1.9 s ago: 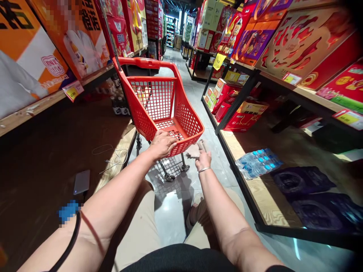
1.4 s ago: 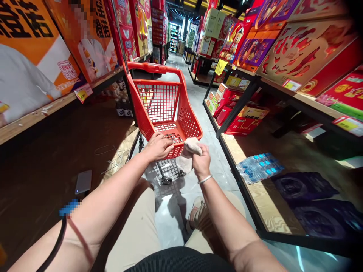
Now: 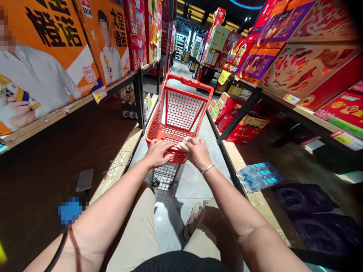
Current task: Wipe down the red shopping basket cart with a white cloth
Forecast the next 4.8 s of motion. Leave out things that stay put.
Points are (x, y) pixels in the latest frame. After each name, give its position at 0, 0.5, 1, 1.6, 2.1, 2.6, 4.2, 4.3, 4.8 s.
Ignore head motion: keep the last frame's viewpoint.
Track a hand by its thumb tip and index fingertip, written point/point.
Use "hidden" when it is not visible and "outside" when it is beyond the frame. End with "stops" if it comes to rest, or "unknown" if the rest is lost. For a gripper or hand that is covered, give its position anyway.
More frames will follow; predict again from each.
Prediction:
white cloth: (183, 145) (181, 153) (186, 146) (192, 131) (195, 130) (183, 161) (191, 144) (188, 152) (190, 138)
left hand: (172, 155)/(176, 146) (171, 154)/(176, 151) (174, 157)/(177, 151) (175, 161)/(180, 150) (174, 160)/(178, 154) (171, 161)/(178, 154) (181, 159)/(182, 152) (181, 157)/(181, 152) (177, 156)/(178, 155)
right hand: (188, 149)/(183, 146) (181, 162)/(177, 159) (189, 153)/(184, 147) (193, 140)/(189, 133) (196, 140)/(193, 131) (183, 164)/(184, 163) (189, 152)/(190, 145) (186, 157)/(186, 152) (189, 145)/(189, 135)

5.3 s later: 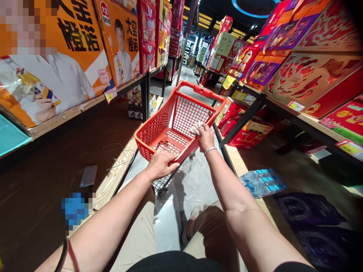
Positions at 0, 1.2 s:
red shopping basket cart: (176, 127) (185, 132)
white cloth: (197, 129) (198, 149)
left hand: (178, 164)/(181, 156) (165, 150)/(166, 151)
right hand: (200, 133)/(195, 130) (196, 153)/(197, 155)

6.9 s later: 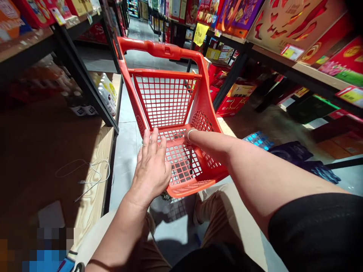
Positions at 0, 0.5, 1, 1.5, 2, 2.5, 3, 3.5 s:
red shopping basket cart: (173, 121) (172, 124) (177, 126) (179, 126) (181, 132) (174, 137) (167, 137) (166, 139)
white cloth: hidden hidden (207, 169) (208, 172) (215, 161) (202, 148) (190, 168) (190, 137)
left hand: (164, 161)/(167, 135) (166, 158)/(167, 133) (166, 157)/(168, 134) (163, 158)/(164, 137) (165, 160)/(164, 143) (205, 191)/(192, 169) (199, 199)/(180, 198) (186, 206)/(162, 208)

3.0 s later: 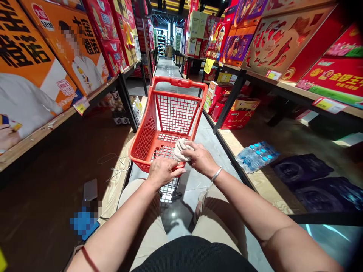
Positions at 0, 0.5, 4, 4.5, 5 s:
red shopping basket cart: (168, 128) (167, 129) (187, 129) (186, 130) (183, 129)
white cloth: (181, 150) (184, 132) (180, 182) hidden hidden
left hand: (185, 170)/(174, 170) (175, 171)/(161, 173) (172, 164)/(176, 161) stops
right hand: (189, 157)/(180, 153) (188, 137)/(184, 135) (176, 179)/(180, 176) unknown

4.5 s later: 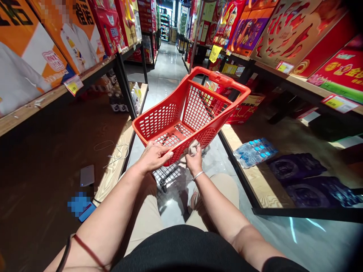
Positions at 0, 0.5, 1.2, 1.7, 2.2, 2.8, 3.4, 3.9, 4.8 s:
red shopping basket cart: (187, 119) (184, 118) (181, 118) (179, 117) (179, 117) (179, 116) (179, 117) (182, 116) (185, 116)
white cloth: hidden hidden (214, 112) (192, 124) (194, 122) (196, 122) (199, 120) (216, 125) (205, 136)
left hand: (173, 153)/(176, 151) (171, 153)/(174, 151) (165, 151)/(168, 150) (168, 144)/(168, 139) (165, 140)/(167, 137) (165, 141)/(166, 136) (170, 145)/(169, 130) (163, 142)/(165, 129) (162, 139)/(164, 129)

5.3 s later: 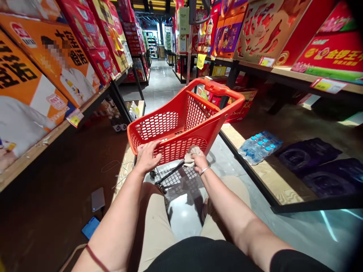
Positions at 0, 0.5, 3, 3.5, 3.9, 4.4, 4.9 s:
white cloth: (191, 156) (179, 143) hidden (196, 122) (192, 125) (187, 130) (213, 118)
left hand: (159, 153)/(161, 142) (168, 147)/(167, 138) (171, 140)/(169, 140) (168, 138)/(169, 136) (162, 139)/(164, 138) (181, 135)/(180, 127) (182, 134)/(181, 130)
right hand: (191, 154)/(193, 148) (184, 149)/(180, 144) unknown

